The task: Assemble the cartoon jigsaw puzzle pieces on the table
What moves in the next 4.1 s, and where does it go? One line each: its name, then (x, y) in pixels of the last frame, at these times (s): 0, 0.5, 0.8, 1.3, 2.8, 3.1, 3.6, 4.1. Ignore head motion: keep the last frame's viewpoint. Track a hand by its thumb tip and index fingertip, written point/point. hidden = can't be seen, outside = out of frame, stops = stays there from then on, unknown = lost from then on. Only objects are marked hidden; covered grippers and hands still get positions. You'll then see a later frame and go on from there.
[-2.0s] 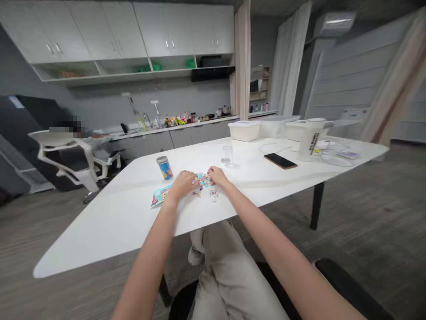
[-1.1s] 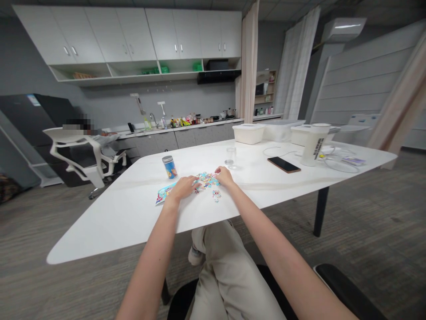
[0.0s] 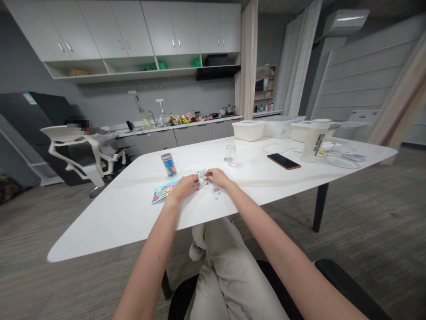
left hand: (198, 185)/(199, 184) (198, 185)/(199, 184) (197, 184)/(198, 183) (192, 183)/(194, 184) (193, 183)/(195, 183) (194, 182)/(197, 179) (195, 178)/(193, 172) (196, 179)/(192, 174)
right hand: (208, 178)/(204, 177) (222, 170)/(219, 168) (227, 173)/(223, 172) (221, 174)/(214, 175) (217, 173)/(213, 174) stops

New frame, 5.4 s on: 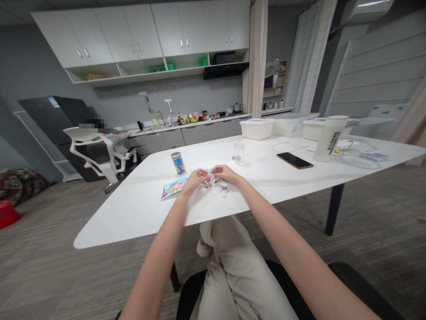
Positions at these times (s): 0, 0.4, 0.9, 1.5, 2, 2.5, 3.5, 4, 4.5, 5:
small colorful jigsaw piece: (208, 173) (208, 173) (209, 173) (209, 173) (210, 173) (210, 172) (211, 171) (215, 170) (224, 171) (225, 170)
right hand: (213, 177)/(211, 175) (211, 177)/(211, 175) (211, 177)/(211, 175) (211, 178)/(212, 174) (211, 177)/(211, 174) (211, 178)/(212, 174) (212, 175)/(211, 171) (218, 171)/(215, 169) (226, 173)/(223, 173) (229, 173)/(224, 171)

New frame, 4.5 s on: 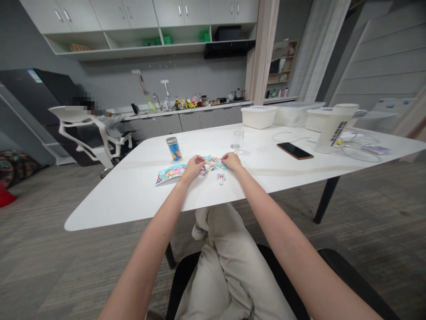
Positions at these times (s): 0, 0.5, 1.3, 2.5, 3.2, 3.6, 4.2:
left hand: (207, 163)/(204, 161) (204, 162)/(203, 161) (197, 167)/(202, 165) stops

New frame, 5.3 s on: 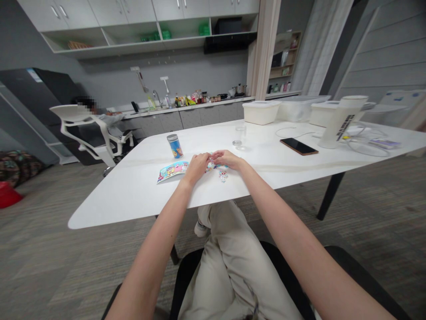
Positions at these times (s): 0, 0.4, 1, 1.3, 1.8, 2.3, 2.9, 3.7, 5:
left hand: (209, 160)/(211, 159) (212, 163)/(213, 159) (211, 164)/(212, 160) (212, 165)/(212, 161) (213, 166)/(212, 162) (214, 165)/(211, 163) (206, 165)/(205, 165) (193, 159)/(196, 159) (196, 164)/(199, 163)
right hand: (213, 164)/(211, 158) (213, 163)/(211, 156) (214, 162)/(211, 156) (212, 161)/(210, 157) (212, 161)/(210, 157) (215, 157)/(214, 152) (230, 150)/(227, 147) (220, 158)/(216, 158) (206, 167)/(203, 168)

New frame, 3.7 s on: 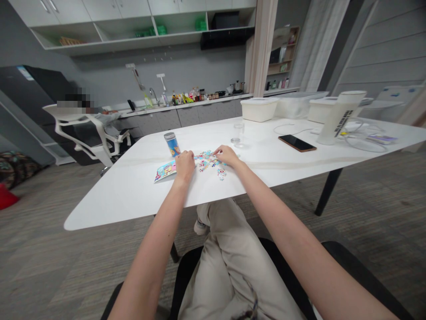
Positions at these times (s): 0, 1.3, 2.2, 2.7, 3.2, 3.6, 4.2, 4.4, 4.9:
small cartoon jigsaw piece: hidden hidden (204, 162) (205, 161) (204, 158) (209, 156) (227, 167) (229, 172) (225, 172)
left hand: (191, 157)/(194, 158) (194, 162)/(197, 161) (201, 164)/(204, 163) (203, 162)/(205, 157) (203, 161)/(202, 156) (210, 160)/(207, 160) (214, 164)/(212, 164) (208, 164)/(210, 163) (209, 167)/(211, 165)
right hand: (218, 156)/(214, 156) (205, 165)/(201, 166) (205, 166)/(204, 166) (206, 164)/(206, 165) (205, 157)/(207, 159) (208, 156)/(208, 155) (228, 168)/(228, 169) (229, 171)/(230, 170) (228, 174)/(224, 173)

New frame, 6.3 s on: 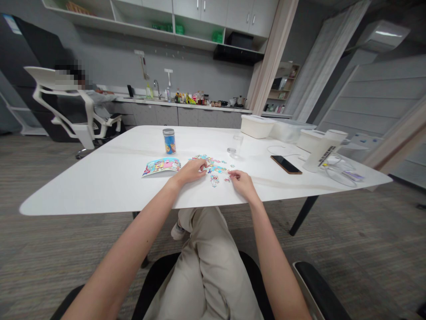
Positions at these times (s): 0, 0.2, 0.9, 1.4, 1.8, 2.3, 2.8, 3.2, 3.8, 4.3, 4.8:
left hand: (204, 171)/(206, 170) (203, 171)/(206, 170) (203, 171)/(205, 170) (203, 171)/(205, 171) (202, 171)/(205, 171) (203, 171)/(206, 171) (204, 171)/(206, 170) (214, 182)/(212, 176) (198, 164)/(199, 166) (189, 166)/(191, 167) (192, 165)/(197, 164)
right hand: (232, 177)/(227, 174) (230, 181)/(225, 177) (231, 183)/(222, 179) (232, 184)/(222, 180) (227, 184)/(222, 180) (222, 186)/(221, 183) (225, 183)/(223, 181) (230, 179)/(228, 178) stops

